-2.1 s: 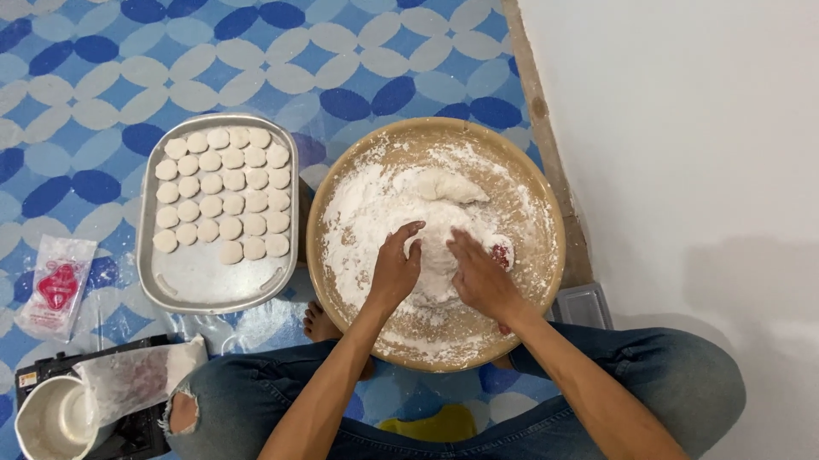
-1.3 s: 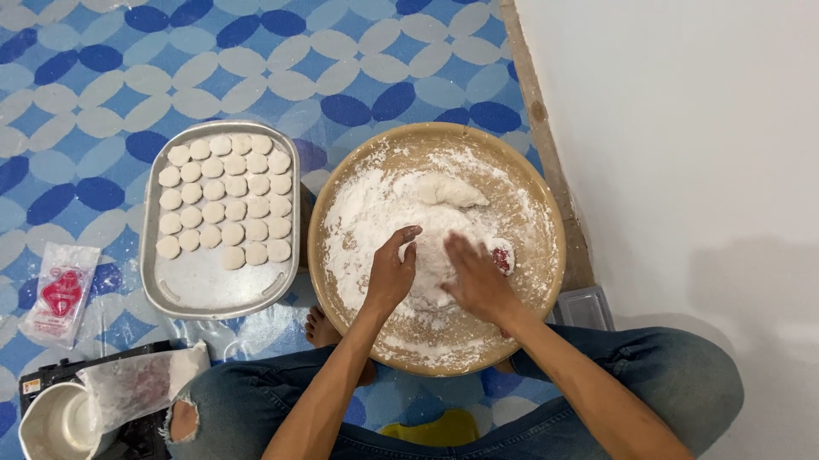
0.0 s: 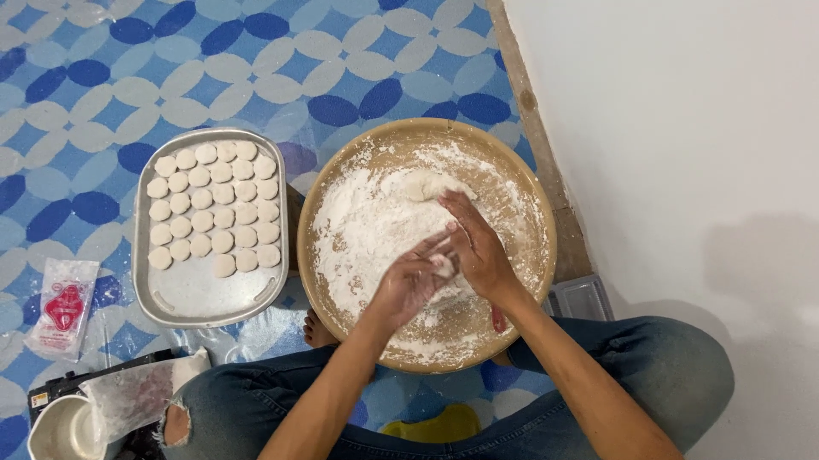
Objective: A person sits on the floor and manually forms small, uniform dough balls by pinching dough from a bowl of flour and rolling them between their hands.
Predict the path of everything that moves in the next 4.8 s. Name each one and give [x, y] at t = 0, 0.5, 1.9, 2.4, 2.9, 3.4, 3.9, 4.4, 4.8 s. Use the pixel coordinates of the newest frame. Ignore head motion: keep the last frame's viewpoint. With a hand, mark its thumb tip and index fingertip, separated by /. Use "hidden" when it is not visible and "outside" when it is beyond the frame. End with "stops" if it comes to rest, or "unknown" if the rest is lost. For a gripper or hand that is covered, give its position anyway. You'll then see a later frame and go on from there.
left hand: [437, 256]/[447, 234] [363, 234]/[440, 221] [359, 224]/[437, 223] [437, 256]/[461, 251] [403, 242]/[401, 224] [403, 247]/[389, 212] [405, 259]/[405, 229] [422, 256]/[431, 226] [406, 248]/[408, 228]
right hand: [449, 222]/[436, 200] [410, 275]/[407, 205] [412, 263]/[412, 188] [446, 223]/[459, 165] [467, 215]/[461, 208] [421, 286]/[412, 249] [412, 278]/[420, 236] [428, 281]/[431, 245] [422, 271]/[427, 237]

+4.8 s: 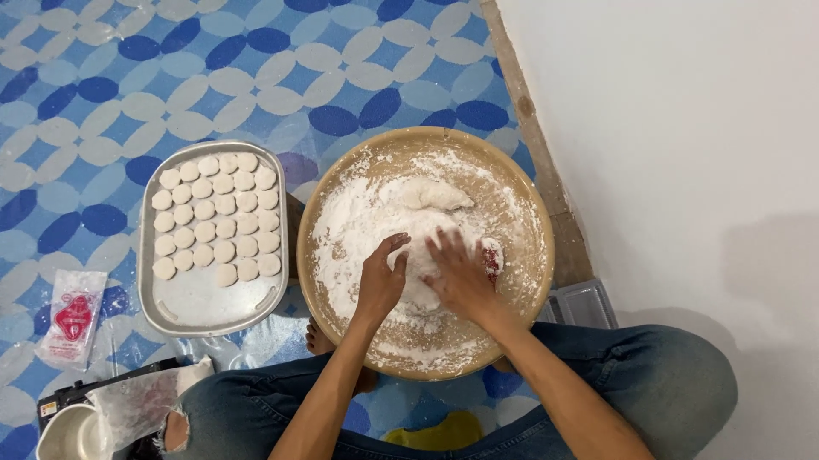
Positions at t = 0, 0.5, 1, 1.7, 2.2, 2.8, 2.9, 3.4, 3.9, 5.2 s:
small white dough piece: hidden hidden hidden hidden hidden [430, 256] [435, 260] [436, 269] [413, 246] [424, 244]
left hand: [404, 254]/[407, 235] [374, 252]/[375, 235] [359, 256]/[359, 239] [400, 259]/[413, 231] [428, 260]/[430, 247] [442, 268]/[433, 236] [449, 278]/[439, 237] [449, 289]/[438, 241] [415, 241]/[414, 230] [418, 246]/[408, 229]
right hand: [420, 277]/[425, 243] [400, 257]/[412, 219] [395, 261]/[407, 225] [417, 306]/[419, 263] [453, 287]/[453, 253] [437, 275]/[445, 214] [443, 263]/[445, 217] [434, 254]/[438, 218] [423, 254]/[435, 221] [439, 247]/[442, 234]

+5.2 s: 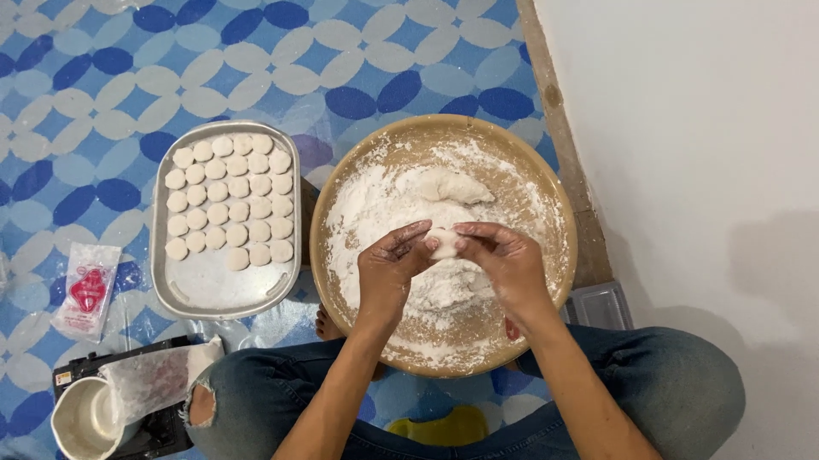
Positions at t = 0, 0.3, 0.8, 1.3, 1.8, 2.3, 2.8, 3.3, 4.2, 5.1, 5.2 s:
small white dough piece: [442, 243] [441, 240] [413, 228] [432, 226] [441, 233] [436, 239] [437, 225] [438, 232] [433, 231] stops
left hand: [435, 245]/[425, 225] [446, 250]/[432, 225] [407, 225]/[397, 207] [427, 234]/[412, 209] [444, 249]/[428, 213] [442, 248]/[431, 225] [434, 242]/[414, 206] [433, 243]/[424, 222] [426, 240]/[414, 218] [418, 232]/[413, 217] [418, 232]/[414, 216]
right hand: [457, 247]/[461, 234] [452, 244]/[458, 231] [421, 241]/[428, 216] [440, 238]/[447, 215] [457, 231]/[473, 205] [452, 240]/[458, 221] [451, 243]/[461, 221] [454, 234]/[460, 215] [441, 247]/[449, 218] [449, 239]/[457, 218] [448, 236]/[454, 215]

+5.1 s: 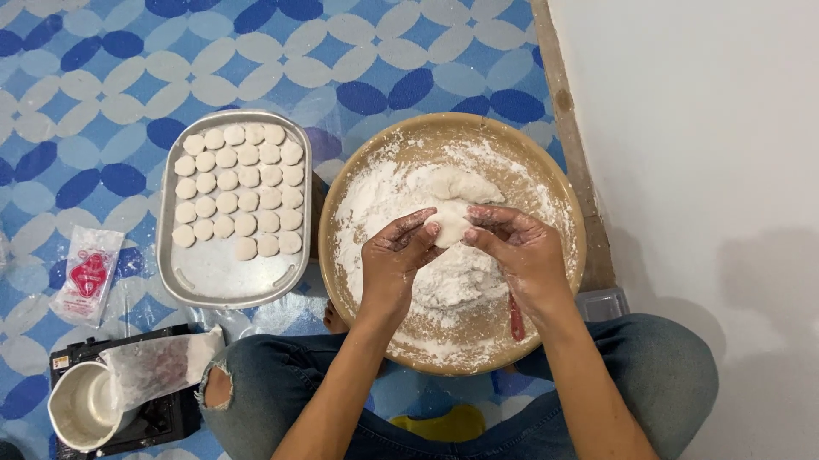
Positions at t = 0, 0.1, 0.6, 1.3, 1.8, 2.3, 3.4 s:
small white dough piece: [449, 225] [447, 224] [452, 230] [460, 230] [459, 224] [442, 221] [461, 240]
left hand: [435, 226]/[429, 211] [435, 227]/[430, 211] [449, 234]/[443, 220] [450, 240]/[444, 220] [452, 244]/[444, 220] [433, 229]/[420, 207] [448, 238]/[439, 219]

